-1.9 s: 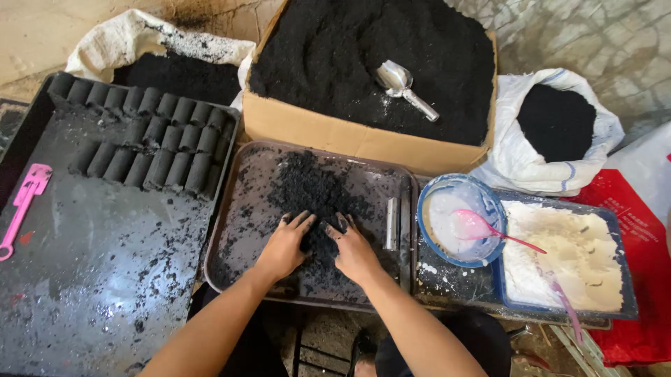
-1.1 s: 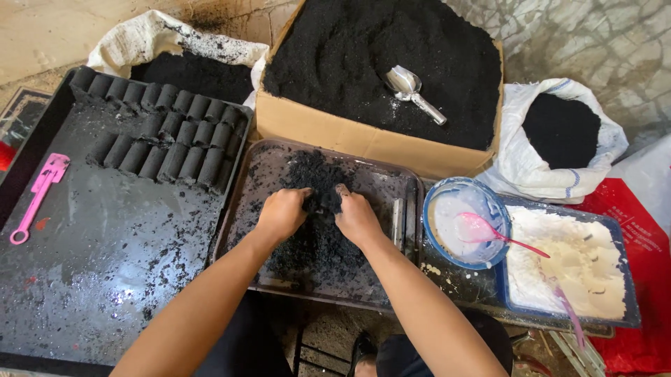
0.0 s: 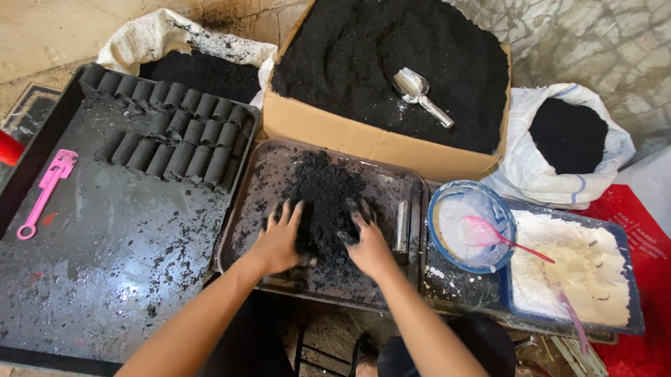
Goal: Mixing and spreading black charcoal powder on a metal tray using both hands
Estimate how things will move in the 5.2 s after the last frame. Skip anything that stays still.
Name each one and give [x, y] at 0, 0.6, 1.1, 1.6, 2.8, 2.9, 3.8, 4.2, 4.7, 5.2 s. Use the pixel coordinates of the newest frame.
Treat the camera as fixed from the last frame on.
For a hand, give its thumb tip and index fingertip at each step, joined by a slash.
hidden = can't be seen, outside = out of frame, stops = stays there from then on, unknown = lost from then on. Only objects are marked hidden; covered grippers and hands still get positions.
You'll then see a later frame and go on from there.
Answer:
damp black charcoal mixture: [324, 215] [327, 206] [330, 210] [323, 208] [320, 200] [322, 203] [321, 214] stops
left hand: [314, 262]/[301, 203] [321, 240]/[321, 193] [313, 220]/[323, 201] [318, 190]/[299, 163] [328, 192]/[314, 170] [319, 228]/[316, 176] [299, 200]/[314, 180] [305, 204]/[316, 188] [316, 202]/[320, 179] [306, 204]/[314, 194]
right hand: [343, 246]/[349, 227] [320, 219]/[333, 199] [347, 224]/[345, 211] [348, 200]/[352, 187] [328, 193]/[326, 174] [328, 211]/[327, 179] [349, 199]/[341, 180] [345, 210]/[343, 193] [350, 215]/[346, 184] [346, 220]/[336, 202]

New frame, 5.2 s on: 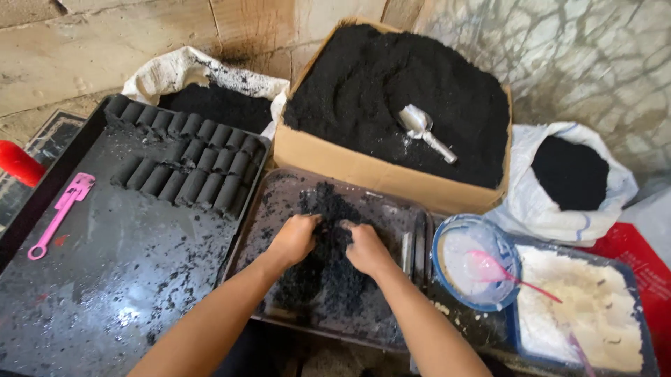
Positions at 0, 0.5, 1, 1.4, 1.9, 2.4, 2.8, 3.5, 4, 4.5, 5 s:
left hand: [312, 235]/[320, 225] [328, 276]/[309, 225] [327, 270]/[329, 218] [313, 243]/[327, 223] [319, 256]/[323, 240] [330, 283]/[309, 225] [324, 260]/[329, 229] [308, 234]/[318, 216] [309, 235]/[321, 221] [308, 300]/[319, 233] [314, 258]/[328, 221]
right hand: [351, 252]/[342, 233] [346, 256]/[364, 250] [327, 257]/[335, 223] [346, 253]/[338, 231] [338, 260]/[336, 236] [334, 244]/[363, 241] [341, 251]/[341, 234] [352, 234]/[351, 221] [356, 249]/[348, 231] [350, 274]/[339, 230] [350, 254]/[336, 225]

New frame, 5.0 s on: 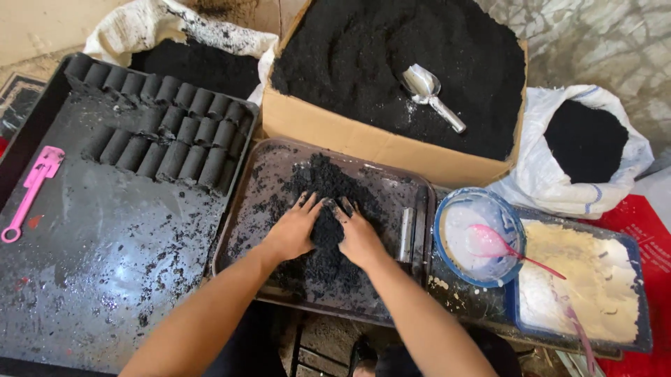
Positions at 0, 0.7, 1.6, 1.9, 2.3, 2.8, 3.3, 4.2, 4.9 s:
left hand: [308, 241]/[323, 200] [299, 210]/[319, 189] [333, 252]/[325, 186] [316, 253]/[321, 201] [308, 221]/[322, 198] [310, 222]/[317, 189] [298, 220]/[310, 203] [326, 219]/[313, 192] [309, 270]/[316, 208]
right hand: [347, 235]/[332, 205] [352, 218]/[350, 194] [324, 216]/[330, 197] [336, 234]/[331, 206] [347, 224]/[340, 198] [349, 218]/[346, 204] [351, 223]/[343, 208] [324, 213]/[350, 208] [341, 253]/[342, 225]

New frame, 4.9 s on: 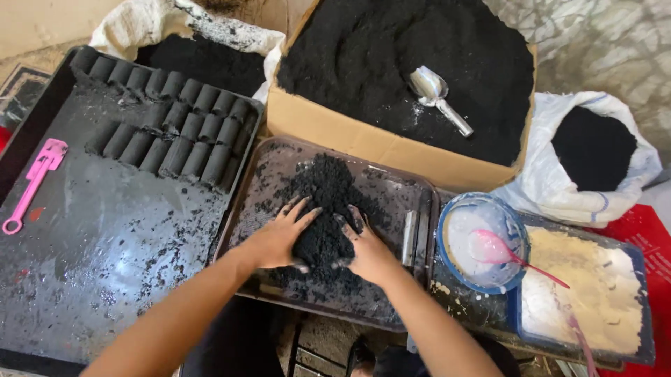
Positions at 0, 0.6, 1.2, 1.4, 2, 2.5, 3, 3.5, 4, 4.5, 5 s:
left hand: [308, 273]/[317, 211] [301, 220]/[323, 197] [312, 230]/[317, 194] [304, 216]/[315, 195] [318, 239]/[312, 188] [311, 267]/[305, 195] [304, 228]/[310, 191] [293, 216]/[306, 190] [308, 220]/[311, 201] [297, 213]/[308, 202] [308, 247]/[305, 191]
right hand: [340, 257]/[342, 228] [349, 228]/[346, 206] [343, 237]/[341, 200] [345, 234]/[340, 204] [334, 206]/[335, 187] [319, 263]/[318, 212] [335, 227]/[326, 197] [353, 221]/[348, 204] [350, 228]/[348, 199] [351, 223]/[344, 202] [331, 234]/[332, 210]

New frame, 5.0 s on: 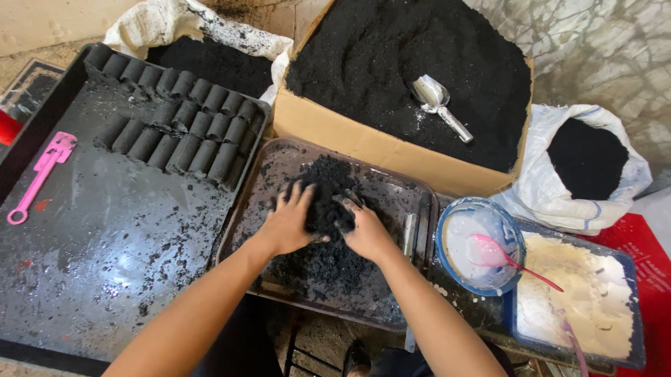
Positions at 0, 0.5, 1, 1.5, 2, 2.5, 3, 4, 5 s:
left hand: [317, 240]/[315, 187] [336, 256]/[328, 190] [314, 251]/[328, 207] [307, 224]/[322, 198] [304, 204]/[320, 179] [309, 211]/[324, 189] [311, 207]/[328, 195] [314, 210]/[313, 204] [314, 265]/[287, 204]
right hand: [338, 230]/[339, 207] [327, 220]/[347, 207] [333, 254]/[340, 222] [346, 226]/[341, 206] [356, 217]/[357, 212] [355, 221]/[350, 199] [359, 215]/[349, 202] [355, 216]/[355, 215] [309, 229]/[314, 199]

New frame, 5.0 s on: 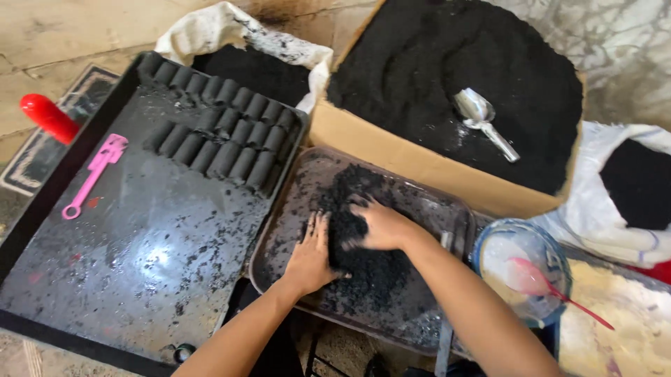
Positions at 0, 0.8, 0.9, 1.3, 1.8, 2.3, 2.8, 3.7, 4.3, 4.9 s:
left hand: [349, 281]/[325, 217] [345, 285]/[333, 220] [345, 284]/[333, 219] [347, 286]/[333, 220] [347, 284]/[334, 221] [346, 285]/[332, 222] [336, 282]/[333, 208] [341, 239]/[360, 217] [362, 281]/[352, 231] [359, 254]/[363, 215]
right hand: [347, 245]/[352, 213] [373, 204]/[376, 198] [375, 210]/[378, 205] [355, 241]/[373, 216] [379, 228]/[378, 216] [386, 239]/[374, 226] [379, 249]/[394, 226] [385, 250]/[384, 224] [377, 262]/[388, 241] [375, 243]/[375, 222]

